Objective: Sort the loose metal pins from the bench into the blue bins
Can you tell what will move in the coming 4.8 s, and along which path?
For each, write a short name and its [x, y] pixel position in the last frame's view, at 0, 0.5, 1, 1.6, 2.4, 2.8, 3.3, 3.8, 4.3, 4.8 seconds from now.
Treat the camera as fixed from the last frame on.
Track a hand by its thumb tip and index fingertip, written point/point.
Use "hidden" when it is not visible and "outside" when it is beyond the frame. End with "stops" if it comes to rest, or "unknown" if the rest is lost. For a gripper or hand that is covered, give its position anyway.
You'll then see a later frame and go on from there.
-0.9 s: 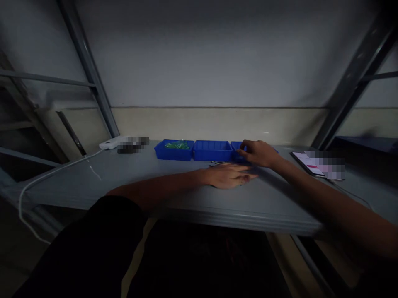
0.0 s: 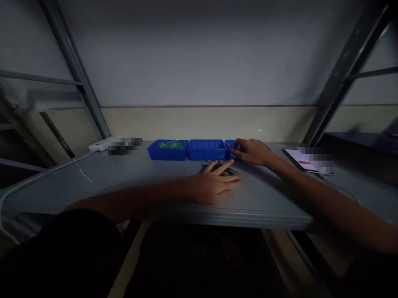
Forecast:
dark metal pin: hidden hidden [214, 170] [218, 156] hidden hidden hidden hidden hidden hidden
dark metal pin: hidden hidden hidden hidden [207, 162] [216, 157] [235, 136] hidden hidden hidden
dark metal pin: hidden hidden hidden hidden hidden hidden [206, 162] [215, 156] hidden hidden
dark metal pin: hidden hidden hidden hidden hidden hidden hidden hidden [209, 165] [214, 158]
left hand: [234, 194]/[245, 182] [218, 178]/[219, 178] [215, 174]/[218, 174] [216, 156]/[216, 157] [204, 166]/[203, 167] [213, 158]/[213, 160] [205, 166]/[207, 164] [213, 156]/[214, 157] [209, 169]/[210, 169] [210, 157]/[210, 159]
right hand: [232, 150]/[235, 150] [232, 151]/[235, 150] [231, 151]/[236, 152] [224, 158]/[221, 157] [225, 153]/[224, 152] [223, 158]/[220, 157] [239, 137]/[241, 137] [220, 160]/[218, 157] [238, 137]/[241, 133] [221, 162]/[218, 158]

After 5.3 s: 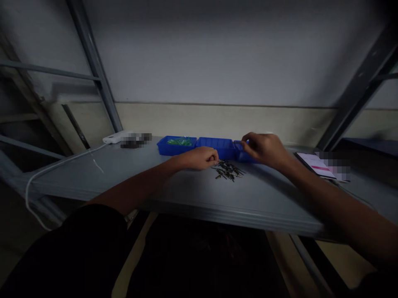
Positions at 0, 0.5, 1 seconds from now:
dark metal pin: [220, 161] [221, 160] [231, 152]
right hand: [243, 144]/[242, 142] [229, 161]/[226, 156] [234, 151]/[233, 149]

